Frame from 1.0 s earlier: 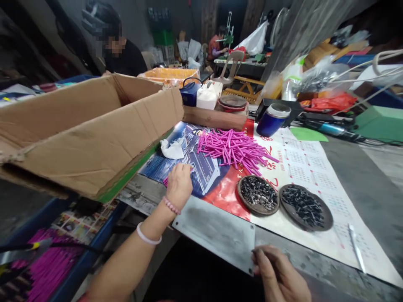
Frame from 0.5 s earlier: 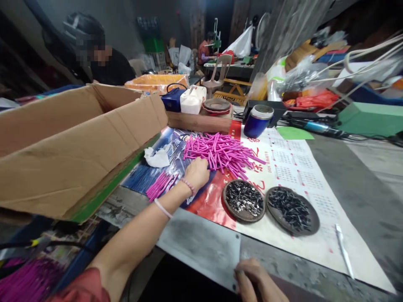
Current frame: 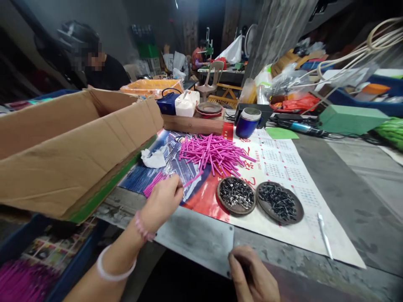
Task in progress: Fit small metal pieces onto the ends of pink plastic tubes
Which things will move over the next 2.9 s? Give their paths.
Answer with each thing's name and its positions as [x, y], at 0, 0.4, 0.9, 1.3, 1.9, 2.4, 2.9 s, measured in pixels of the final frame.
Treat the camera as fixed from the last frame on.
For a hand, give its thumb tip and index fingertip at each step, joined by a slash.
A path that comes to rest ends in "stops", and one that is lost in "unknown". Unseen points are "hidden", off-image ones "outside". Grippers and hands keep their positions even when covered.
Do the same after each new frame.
pink plastic tube: [191, 181] [219, 294] [197, 277] [196, 277] [198, 270] [200, 271] [202, 271]
left hand: [179, 190]/[182, 195] outside/[211, 299] [200, 284]/[210, 295] [198, 276]/[207, 284] [201, 271]/[208, 286] stops

